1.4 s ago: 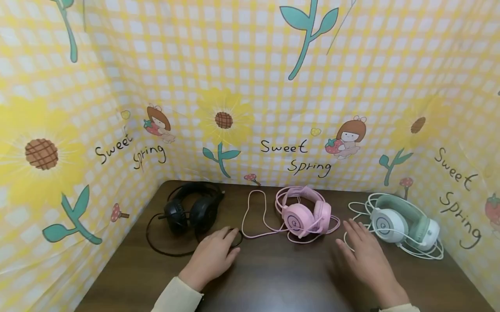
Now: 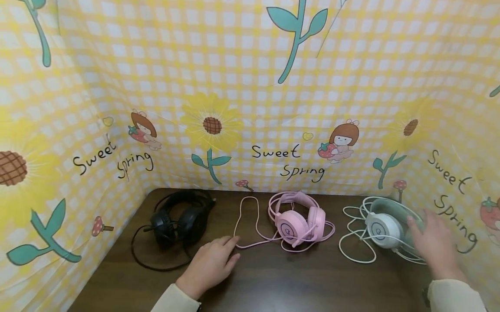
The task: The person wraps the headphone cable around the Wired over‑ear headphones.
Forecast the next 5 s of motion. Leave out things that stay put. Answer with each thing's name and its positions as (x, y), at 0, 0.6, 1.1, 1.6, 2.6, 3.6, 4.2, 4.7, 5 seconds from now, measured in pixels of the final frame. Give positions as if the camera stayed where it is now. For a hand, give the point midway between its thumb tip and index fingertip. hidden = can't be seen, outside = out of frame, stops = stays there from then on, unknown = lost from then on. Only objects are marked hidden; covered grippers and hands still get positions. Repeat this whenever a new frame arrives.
mint green and white wired headphones: (395, 225) (396, 225) (395, 226) (396, 225) (389, 223) (350, 222) (316, 231) (298, 244) (293, 240)
left hand: (232, 245) (231, 244) (231, 245) (231, 245) (242, 242) (272, 213) (266, 205) (259, 220) (249, 217)
right hand: (406, 211) (414, 218) (412, 224) (416, 226) (409, 218) (372, 211) (339, 216) (317, 223) (312, 219)

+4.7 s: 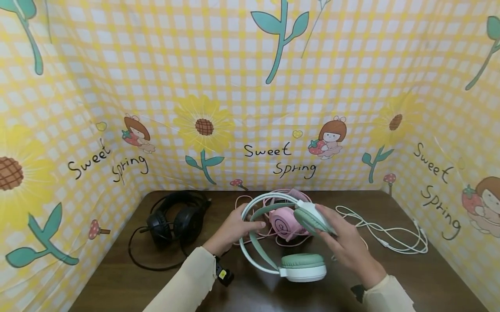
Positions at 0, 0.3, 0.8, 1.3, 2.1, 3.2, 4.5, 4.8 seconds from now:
mint green and white wired headphones: (289, 237) (284, 234) (275, 223) (267, 214) (249, 207) (259, 243) (260, 270) (270, 265)
left hand: (252, 216) (243, 214) (231, 207) (217, 200) (209, 193) (240, 209) (233, 231) (230, 226)
right hand: (308, 217) (302, 213) (303, 209) (303, 225) (293, 232) (275, 248) (285, 241) (292, 230)

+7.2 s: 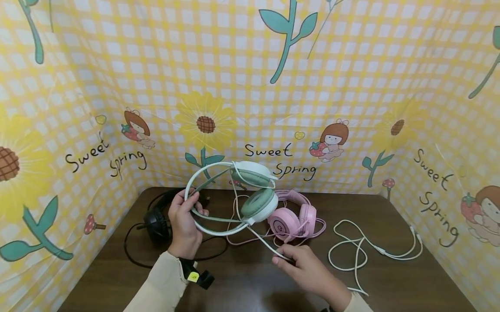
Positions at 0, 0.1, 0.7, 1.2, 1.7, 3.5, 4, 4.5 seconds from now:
mint green and white wired headphones: (235, 198) (236, 200) (242, 223) (246, 249) (253, 266) (273, 264) (278, 235) (272, 214)
left hand: (190, 189) (192, 189) (208, 198) (218, 211) (226, 224) (226, 219) (222, 206) (214, 200)
right hand: (265, 261) (265, 261) (266, 259) (276, 260) (275, 263) (289, 235) (280, 223) (268, 242)

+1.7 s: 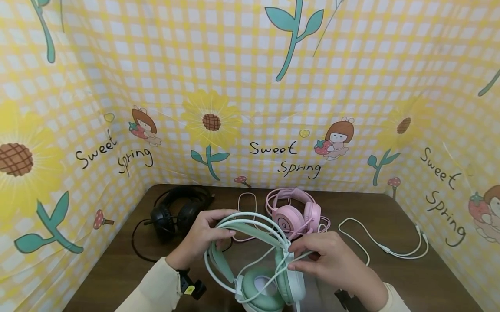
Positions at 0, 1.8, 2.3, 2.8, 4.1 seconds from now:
mint green and white wired headphones: (258, 262) (278, 260) (282, 232) (276, 211) (255, 193)
left hand: (231, 221) (232, 216) (227, 202) (220, 197) (203, 183)
right hand: (280, 260) (293, 232) (285, 220) (272, 239) (259, 253)

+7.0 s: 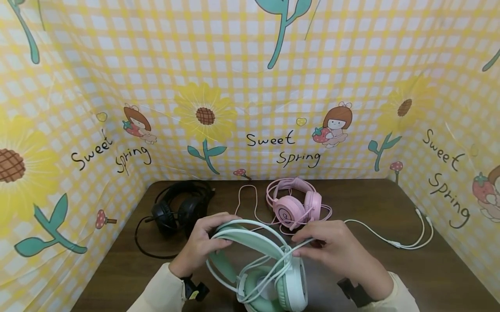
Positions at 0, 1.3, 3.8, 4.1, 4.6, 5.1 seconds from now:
mint green and white wired headphones: (259, 266) (265, 266) (276, 202) (272, 195) (266, 192) (255, 189)
left hand: (229, 227) (221, 224) (220, 191) (217, 187) (212, 185) (203, 182)

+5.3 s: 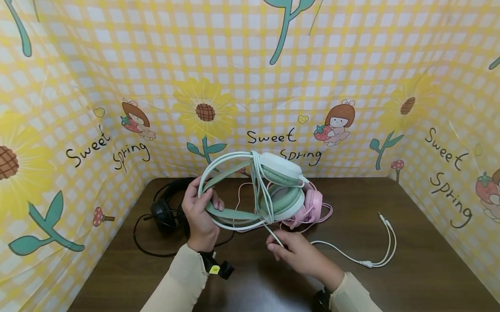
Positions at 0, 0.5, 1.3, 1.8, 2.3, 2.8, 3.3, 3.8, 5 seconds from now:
mint green and white wired headphones: (254, 191) (248, 195) (243, 209) (248, 234) (253, 254) (258, 266) (260, 267) (267, 267) (281, 253)
left hand: (203, 181) (205, 184) (206, 189) (217, 202) (224, 214) (233, 227) (228, 226) (225, 225) (231, 208)
right hand: (260, 246) (262, 254) (270, 264) (271, 262) (279, 250) (290, 247) (289, 245) (285, 243) unknown

